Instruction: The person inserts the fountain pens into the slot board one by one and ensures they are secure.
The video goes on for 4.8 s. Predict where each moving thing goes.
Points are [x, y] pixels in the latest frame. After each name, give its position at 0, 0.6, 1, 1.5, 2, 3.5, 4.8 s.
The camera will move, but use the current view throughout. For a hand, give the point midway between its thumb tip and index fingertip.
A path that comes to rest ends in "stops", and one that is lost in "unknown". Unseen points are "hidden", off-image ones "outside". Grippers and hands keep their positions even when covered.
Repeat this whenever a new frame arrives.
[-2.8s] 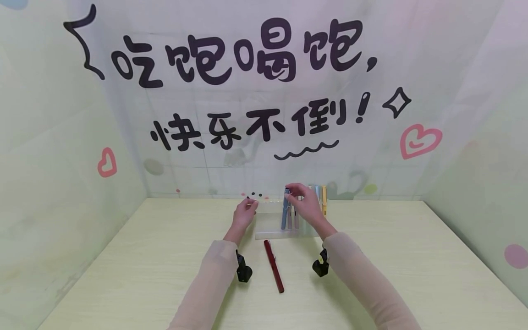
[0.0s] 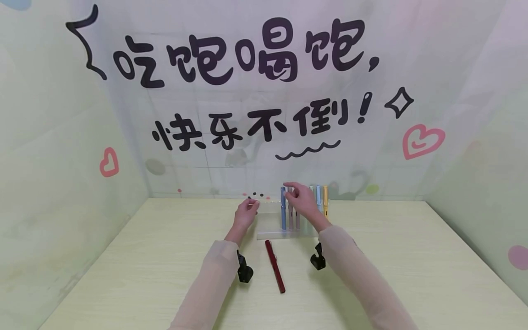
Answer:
dark red fountain pen: [276, 267] [276, 267] [276, 267] [275, 267] [275, 269] [301, 261] [294, 251]
right hand: [276, 190] [271, 227] [268, 240] [264, 245] [265, 249] [276, 239] [275, 224]

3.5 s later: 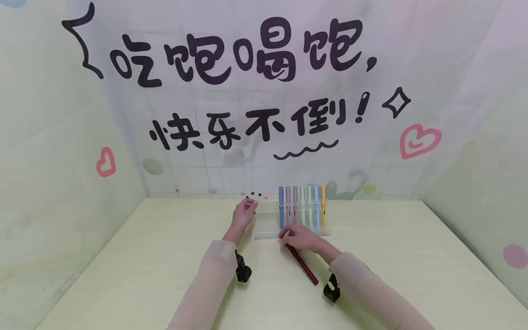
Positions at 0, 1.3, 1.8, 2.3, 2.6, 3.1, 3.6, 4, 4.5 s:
dark red fountain pen: [299, 260] [292, 251] [286, 227] [283, 208] [280, 204] [277, 208] stops
right hand: [274, 238] [273, 224] [273, 201] [276, 186] [275, 183] [272, 188] [269, 190] stops

